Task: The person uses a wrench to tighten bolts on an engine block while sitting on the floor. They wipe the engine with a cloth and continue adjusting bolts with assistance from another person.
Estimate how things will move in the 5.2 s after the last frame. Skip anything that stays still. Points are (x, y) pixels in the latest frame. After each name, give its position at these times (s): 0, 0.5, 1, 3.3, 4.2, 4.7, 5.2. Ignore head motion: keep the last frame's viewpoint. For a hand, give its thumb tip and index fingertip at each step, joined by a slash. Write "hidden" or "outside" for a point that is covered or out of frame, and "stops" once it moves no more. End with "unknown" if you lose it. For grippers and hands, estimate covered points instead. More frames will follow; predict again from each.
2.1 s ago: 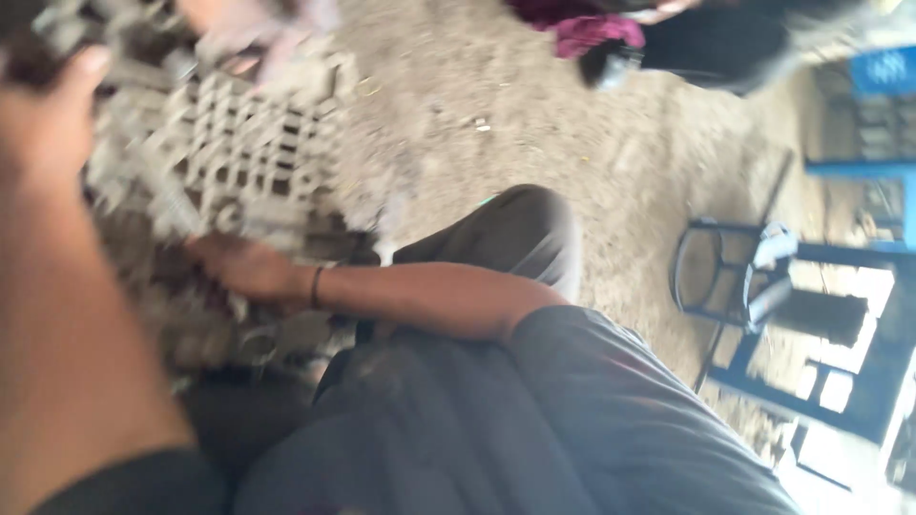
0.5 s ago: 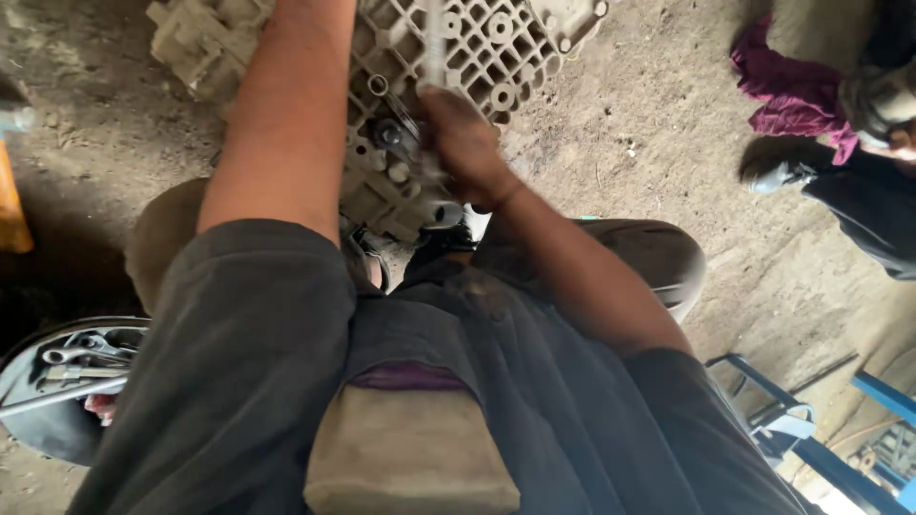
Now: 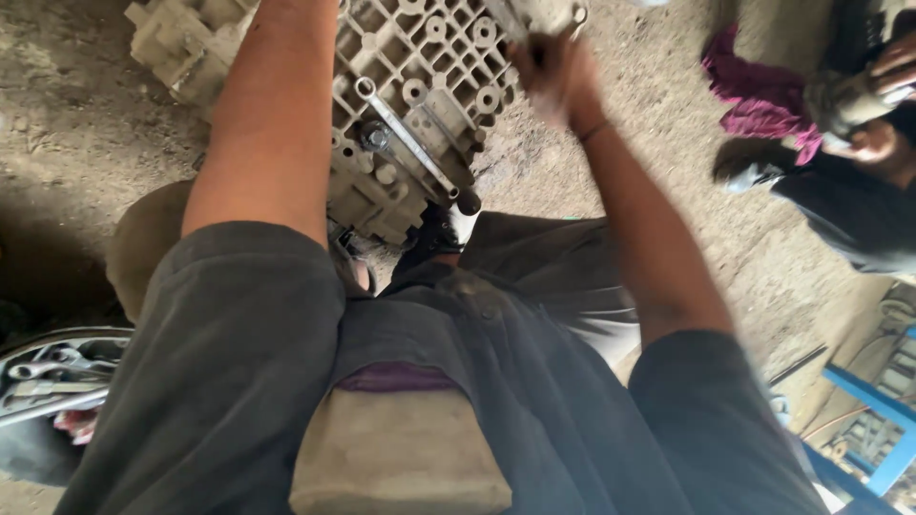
large steel combination wrench: (512, 26) (407, 61) (425, 62) (467, 16) (468, 54) (495, 22) (385, 70)
right hand: (516, 48)/(526, 78) (404, 83)/(392, 90) (432, 93)/(427, 98) (490, 52)/(496, 51) (470, 101)/(470, 109) (493, 82)/(491, 74) (384, 136)/(368, 96)

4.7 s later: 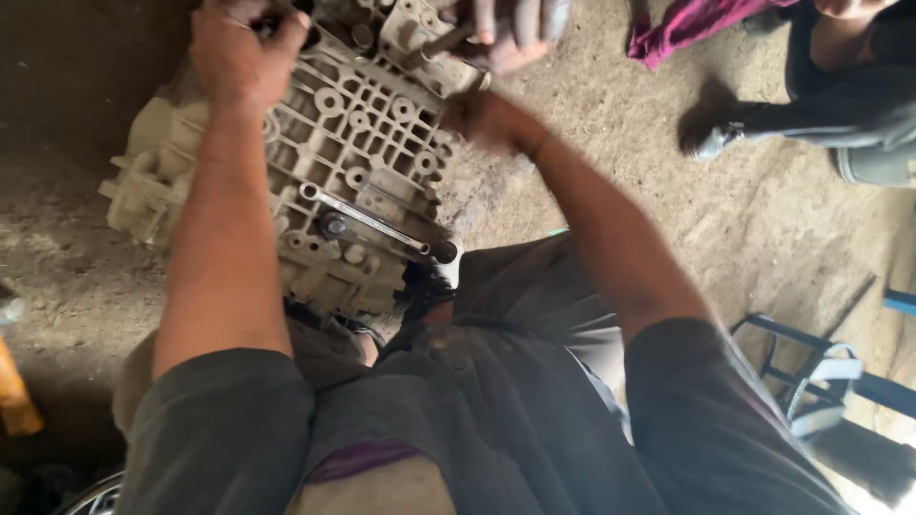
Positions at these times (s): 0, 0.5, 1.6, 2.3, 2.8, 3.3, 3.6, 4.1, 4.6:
large steel combination wrench: (412, 94) (332, 163) (296, 156) (287, 162) (365, 134) (383, 103) (366, 132) (387, 101) (380, 106)
left hand: (298, 25)/(273, 13) (297, 25)/(262, 17) (268, 26)/(251, 13) (275, 19)/(248, 11) (277, 17)/(248, 17) (275, 16)/(248, 15) (276, 14)/(245, 16) (277, 17)/(250, 14) (281, 24)/(253, 11)
right hand: (426, 144)/(425, 136) (349, 218)/(325, 188) (302, 195)/(304, 221) (291, 188)/(289, 210) (381, 165)/(382, 172) (393, 152)/(394, 146) (386, 179)/(386, 169) (395, 158)/(393, 146) (415, 123)/(421, 145)

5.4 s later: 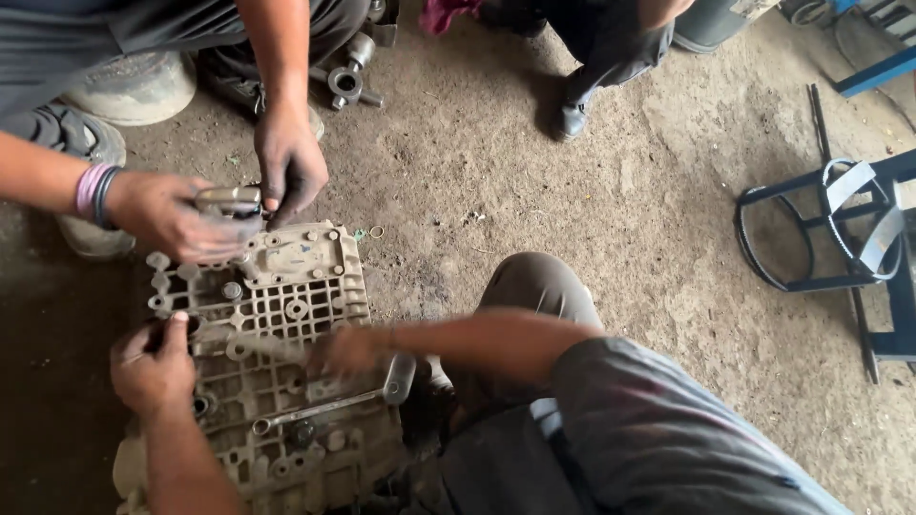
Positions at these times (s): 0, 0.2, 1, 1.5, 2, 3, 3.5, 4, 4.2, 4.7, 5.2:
large steel combination wrench: (289, 352) (286, 299) (287, 301) (260, 402) (294, 337) (277, 277) (296, 338) (349, 401) (358, 455) outside (135, 497)
left hand: (180, 318)/(161, 330) (182, 321)/(164, 330) (182, 321)/(165, 332) (180, 320)/(166, 331) (180, 319)/(161, 331) (178, 315)/(157, 327) (141, 342)/(143, 345) (357, 423)/(356, 415) (404, 457)/(396, 431) outside outside
right hand: (323, 391)/(300, 386) (314, 296)/(339, 297) (320, 296)/(348, 299) (267, 427)/(280, 431) (302, 359)/(311, 358) (290, 276)/(298, 257) (323, 353)/(346, 339) (393, 425)/(390, 417) (420, 469)/(403, 450) (464, 513)/(439, 481) (404, 427)/(394, 411)

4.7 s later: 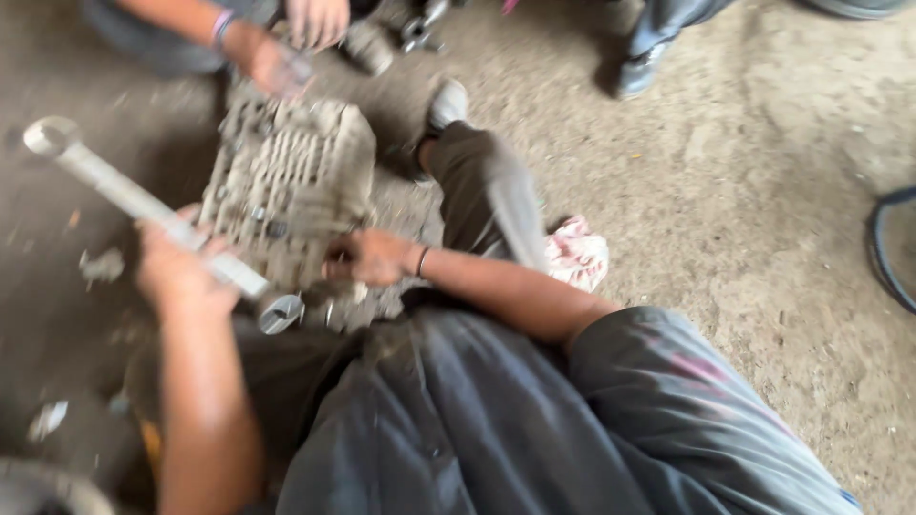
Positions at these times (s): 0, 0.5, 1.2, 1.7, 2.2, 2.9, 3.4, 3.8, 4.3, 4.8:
large steel combination wrench: (165, 222) (172, 222) (176, 198) (152, 174) (271, 195) (315, 172) (305, 169) (280, 221) (306, 174) (312, 180)
left hand: (152, 223)/(193, 218) (168, 229)/(165, 250) (197, 173)/(181, 202) (189, 157)/(167, 171) (300, 208)/(306, 228) (237, 152)/(225, 164) (228, 155)/(228, 168) (233, 145)/(226, 159) (231, 149)/(229, 157) (233, 154)/(230, 160)
right hand: (327, 273)/(332, 264) (352, 259)/(356, 255) (245, 140)/(262, 138) (250, 141)/(261, 142) (251, 154)/(269, 161) (346, 188)/(358, 193) (339, 167)/(351, 171) (293, 254)/(303, 253) (341, 185)/(362, 193) (344, 202)/(347, 202)

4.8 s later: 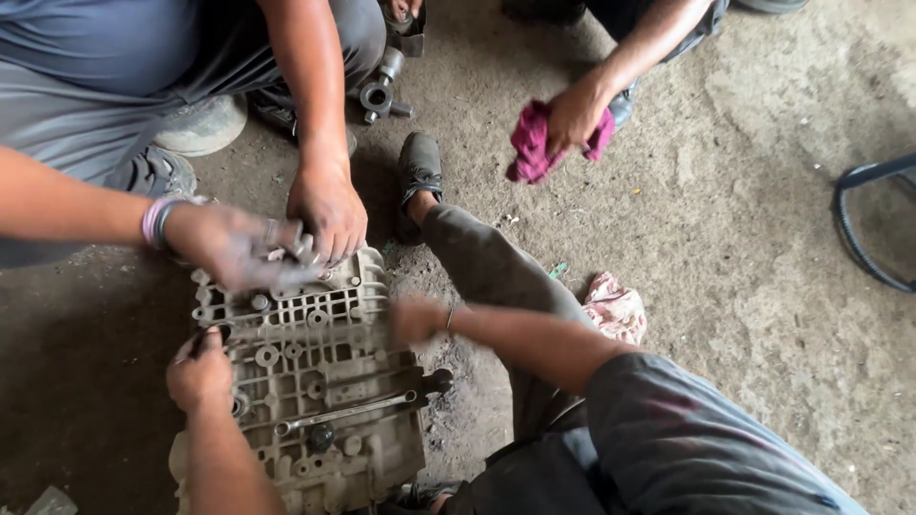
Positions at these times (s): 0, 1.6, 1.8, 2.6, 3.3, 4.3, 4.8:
large steel combination wrench: (329, 332) hidden (356, 372) (369, 369) (363, 360) (283, 410) (309, 320)
right hand: (385, 356)/(383, 348) (439, 374)/(423, 355) (443, 378)/(425, 361) (447, 387)/(431, 370) (420, 373)/(422, 370) (321, 469)/(324, 455) (383, 309)/(377, 308)

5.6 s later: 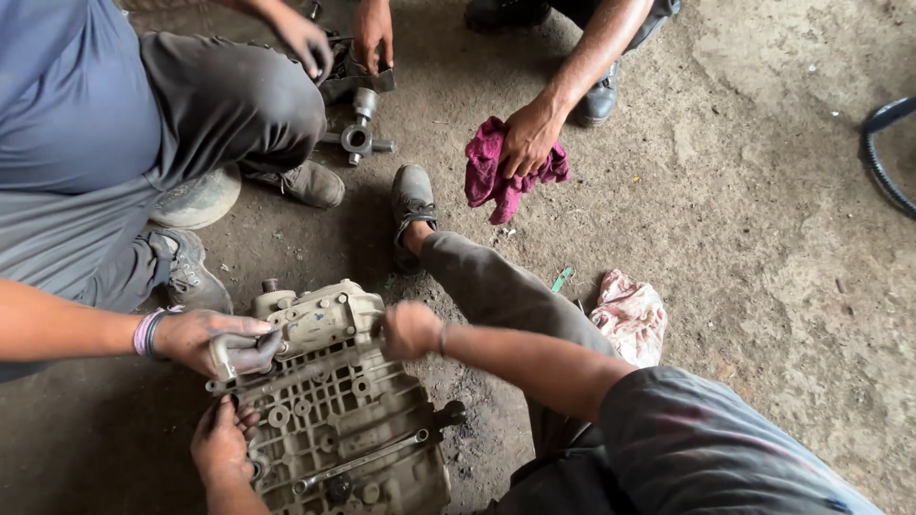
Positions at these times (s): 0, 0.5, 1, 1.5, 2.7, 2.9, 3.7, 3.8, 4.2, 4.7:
large steel combination wrench: (318, 368) (329, 429) (317, 371) (313, 452) (418, 405) (417, 448) (397, 506) (405, 492) (445, 449) (473, 454)
white rag with pink stains: (628, 316) (628, 316) (628, 316) (628, 316) (628, 316) (628, 316) (623, 327) (624, 322) (605, 284) (459, 403)
left hand: (227, 399)/(232, 397) (223, 399)/(229, 399) (226, 404)/(228, 400) (222, 402)/(227, 405) (385, 457)/(379, 442) (417, 469)/(416, 469) (391, 479)/(422, 457) (405, 469)/(432, 447) (459, 437)/(477, 413) (509, 442)/(504, 415)
right hand: (388, 351)/(385, 349) (392, 454)/(392, 439) (391, 345)/(402, 345) (374, 503)/(396, 491) (445, 445)/(437, 441) (450, 499)/(439, 473) (577, 366)/(576, 349) (580, 346)/(581, 341) (661, 304)/(637, 277) (545, 488)/(518, 434)

